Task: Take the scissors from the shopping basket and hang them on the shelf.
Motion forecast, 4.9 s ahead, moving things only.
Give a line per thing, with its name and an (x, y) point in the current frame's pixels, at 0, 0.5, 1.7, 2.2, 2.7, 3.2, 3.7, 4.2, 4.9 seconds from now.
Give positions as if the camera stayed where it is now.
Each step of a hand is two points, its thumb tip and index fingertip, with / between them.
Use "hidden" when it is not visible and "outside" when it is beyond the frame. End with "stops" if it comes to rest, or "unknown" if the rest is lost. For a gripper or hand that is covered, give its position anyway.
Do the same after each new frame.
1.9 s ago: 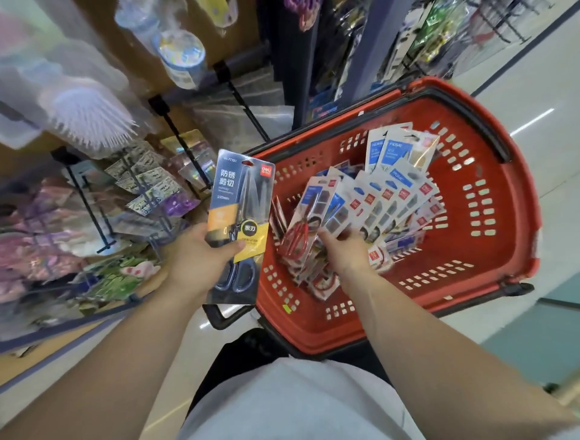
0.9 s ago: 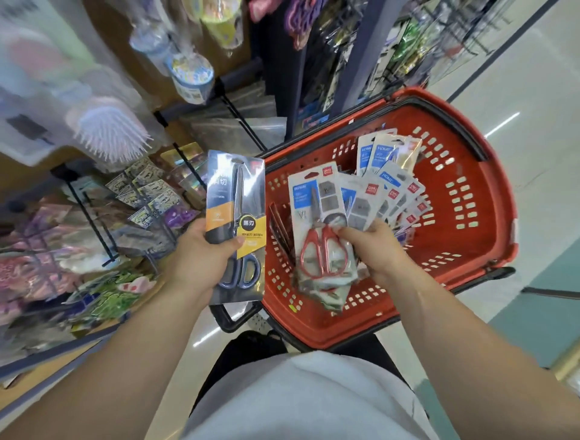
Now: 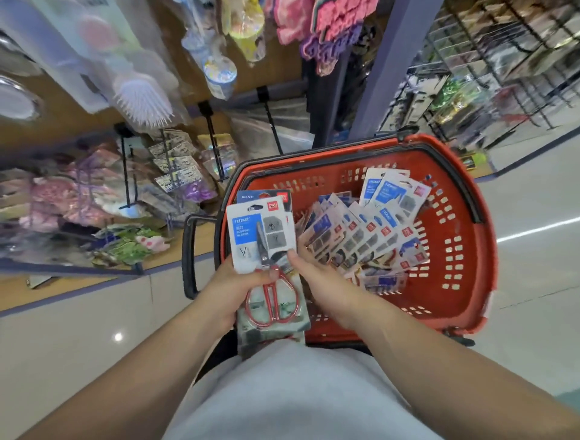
blue-handled scissors pack: (261, 196) (210, 190) (230, 176) (226, 184) (244, 194) (209, 177) (169, 154) outside hidden
red-handled scissors pack: hidden hidden hidden hidden (314, 238) (315, 245) (305, 219) (227, 203) outside
red-handled scissors pack: hidden (306, 244) (328, 263) (311, 248) (257, 266) (232, 249) (214, 235) (93, 212) outside
red-handled scissors pack: (267, 265) (229, 254) (242, 253) (243, 256) hidden hidden hidden hidden hidden
left hand: (281, 279)/(277, 250) (247, 265)/(232, 239) (258, 259)/(242, 229) (258, 258)/(251, 235) (260, 271)/(261, 247) (236, 251)/(225, 227) (216, 236)/(206, 210) (78, 232)/(89, 189) unknown
right hand: (287, 248)/(284, 233) (316, 234)/(322, 249) (336, 227)/(325, 224) (304, 249)/(305, 229) (283, 244)/(281, 232) (326, 240)/(329, 245) (328, 206)/(320, 209) (251, 145)/(242, 168) outside

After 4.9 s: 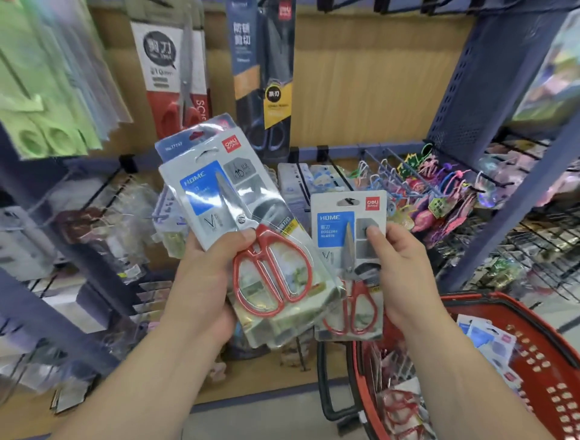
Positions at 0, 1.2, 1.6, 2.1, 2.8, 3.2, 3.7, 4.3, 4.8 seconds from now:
blue-handled scissors pack: (192, 141) (208, 68) (203, 59) (204, 61) (222, 77) (217, 85) (202, 70) (185, 57) (195, 46)
red-handled scissors pack: (349, 266) (353, 81) (335, 77) (357, 50) (357, 50) (357, 50) (357, 50) (357, 50) hidden
red-handled scissors pack: (249, 234) (272, 144) (272, 143) (272, 147) (321, 133) (335, 137) (381, 90) (369, 80) (337, 76)
red-handled scissors pack: hidden hidden hidden hidden (290, 145) (297, 165) (293, 164) (283, 158) (282, 148)
left hand: (265, 241)/(248, 206) (271, 129)/(259, 124) (274, 131)/(249, 126) (285, 134)/(256, 125) (322, 151)/(282, 127) (303, 168)/(275, 142) (284, 164)/(258, 135) (277, 166)/(238, 130) (283, 156)/(239, 122)
right hand: (370, 226)/(356, 229) (375, 31)/(365, 48) (354, 36)/(347, 52) (336, 112)/(330, 105) (363, 153)/(354, 154) (368, 166)/(359, 164) (411, 149)/(401, 146) (394, 134)/(388, 136) (354, 111)/(350, 121)

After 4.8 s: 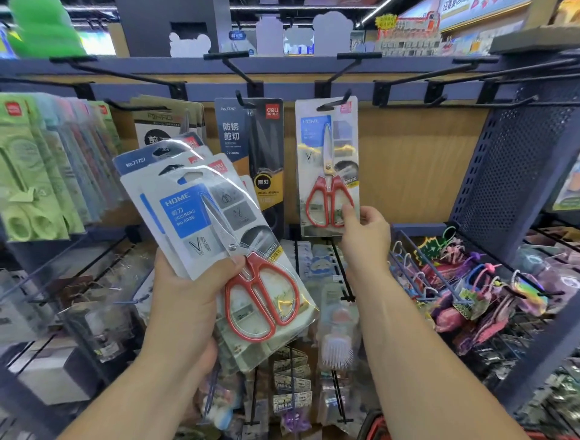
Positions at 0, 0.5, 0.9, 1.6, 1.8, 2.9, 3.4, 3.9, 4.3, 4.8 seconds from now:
blue-handled scissors pack: (156, 154) (167, 159) (193, 165) (189, 170) (182, 164) (178, 153) (211, 163) (208, 184) (229, 181) (207, 161)
red-handled scissors pack: (234, 259) (239, 259) (268, 262) (350, 235) (366, 204) (328, 164) (346, 151) stops
red-handled scissors pack: hidden hidden hidden (239, 265) (241, 259) (233, 253) (266, 253) (313, 235) (326, 237) (390, 201)
red-handled scissors pack: hidden hidden hidden hidden hidden hidden hidden (264, 285) (274, 288) (258, 266)
left hand: (244, 261)/(207, 219) (247, 265)/(223, 224) (275, 260)/(252, 224) (267, 262)/(245, 231) (263, 257)/(238, 227) (258, 259)/(232, 226) (285, 261)/(266, 227) (306, 281)/(280, 235) (302, 291)/(274, 244) (283, 272)/(254, 226)
right hand: (348, 201)/(345, 210) (325, 209)/(330, 208) (267, 304)/(289, 260) (346, 277)/(354, 250) (364, 256)/(374, 230) (328, 194)/(352, 198) (265, 338)/(301, 254) (317, 281)/(342, 272) (351, 277)/(348, 272) (405, 267)/(402, 261)

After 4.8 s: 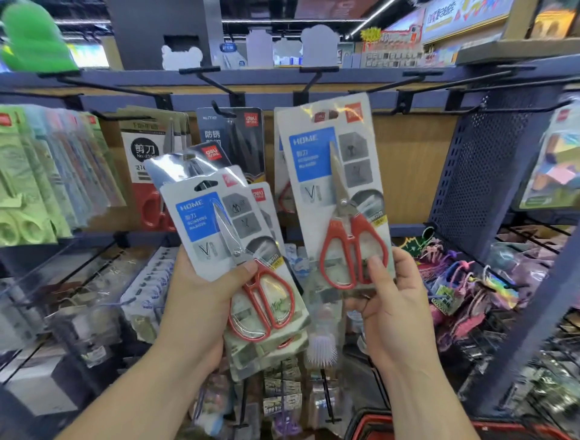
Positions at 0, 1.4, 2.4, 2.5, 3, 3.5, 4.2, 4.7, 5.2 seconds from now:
blue-handled scissors pack: (186, 165) (176, 165) (218, 215) (217, 214) (193, 201) (184, 198) (170, 193) (208, 209) (212, 244)
red-handled scissors pack: (337, 195) (290, 150) (290, 150) (290, 150) hidden hidden hidden hidden hidden
red-handled scissors pack: (236, 263) (221, 259) (306, 238) (304, 241) (319, 211) (311, 181) (305, 164) (274, 157) (274, 157)
red-handled scissors pack: (270, 227) (261, 224) (267, 284) (265, 286) (250, 270) (241, 268) (237, 261) (270, 265) (324, 225)
left hand: (258, 267)/(232, 226) (241, 266)/(214, 225) (266, 267)/(250, 235) (262, 269)/(247, 236) (228, 257)/(217, 227) (217, 256)/(207, 228) (205, 244)/(191, 216) (236, 248)/(227, 225) (219, 250)/(210, 229)
right hand: (370, 260)/(367, 254) (326, 201)/(345, 205) (294, 281)/(313, 259) (297, 284)/(313, 257) (319, 258)/(337, 241) (313, 210)/(323, 201) (314, 197)/(341, 188) (261, 299)/(279, 268) (325, 252)/(335, 226)

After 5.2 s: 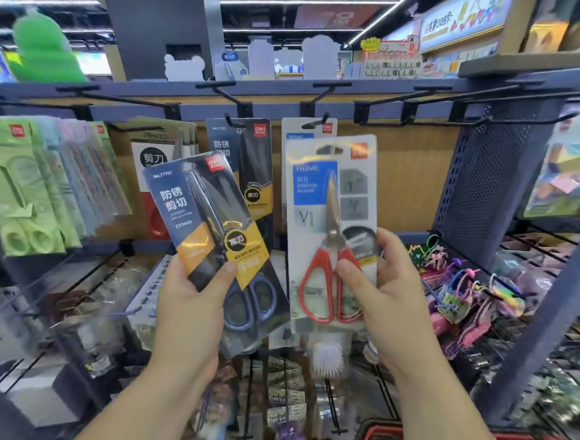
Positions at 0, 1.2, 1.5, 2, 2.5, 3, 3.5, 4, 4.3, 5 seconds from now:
blue-handled scissors pack: (217, 252) (235, 204) (239, 211) (239, 209) (243, 190) (254, 188) (254, 188) hidden hidden hidden
red-handled scissors pack: (332, 234) (326, 196) (326, 195) (324, 192) (316, 180) (312, 182) (312, 182) hidden hidden hidden
left hand: (230, 260)/(221, 239) (225, 229)/(224, 203) (227, 234)/(226, 207) (231, 226)/(229, 206) (240, 209)/(230, 203) (233, 225)/(206, 207) outside/(321, 386) outside outside outside
right hand: (338, 263)/(347, 236) (328, 210)/(337, 196) (328, 209)/(334, 192) (326, 207)/(332, 191) (318, 193)/(345, 174) (318, 222)/(356, 189) outside outside outside outside

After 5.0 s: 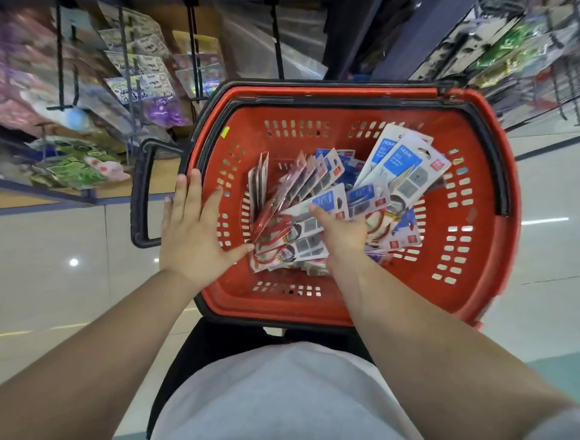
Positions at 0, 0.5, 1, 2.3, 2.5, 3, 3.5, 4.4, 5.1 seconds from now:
red-handled scissors pack: (302, 220) (321, 224) (289, 249) (219, 209) (254, 208) (275, 201) hidden hidden hidden
red-handled scissors pack: (295, 250) (291, 248) (300, 190) (229, 160) (261, 159) (278, 132) hidden hidden hidden
red-handled scissors pack: hidden hidden hidden (307, 193) (324, 185) (318, 190) (294, 198) (280, 193) (293, 233)
bunch of red-handled scissors packs: (399, 177) (399, 177) (399, 177) (399, 177) (399, 177) (399, 177) (395, 190) (416, 196) (349, 238)
left hand: (251, 243)/(214, 187) (257, 234)/(231, 185) (294, 248)/(302, 219) (231, 190)/(224, 167) (262, 187)/(257, 168) (304, 171)/(298, 169) (309, 205)/(296, 179) (297, 202)/(276, 173) (329, 218)/(321, 198)
right hand: (306, 197)/(333, 209) (334, 213)/(342, 210) (303, 213)/(299, 205) (335, 220)/(329, 220) (355, 222)/(343, 221) (359, 234)/(347, 233) (387, 192)/(404, 198) (395, 191)/(414, 172) (341, 216)/(337, 205)

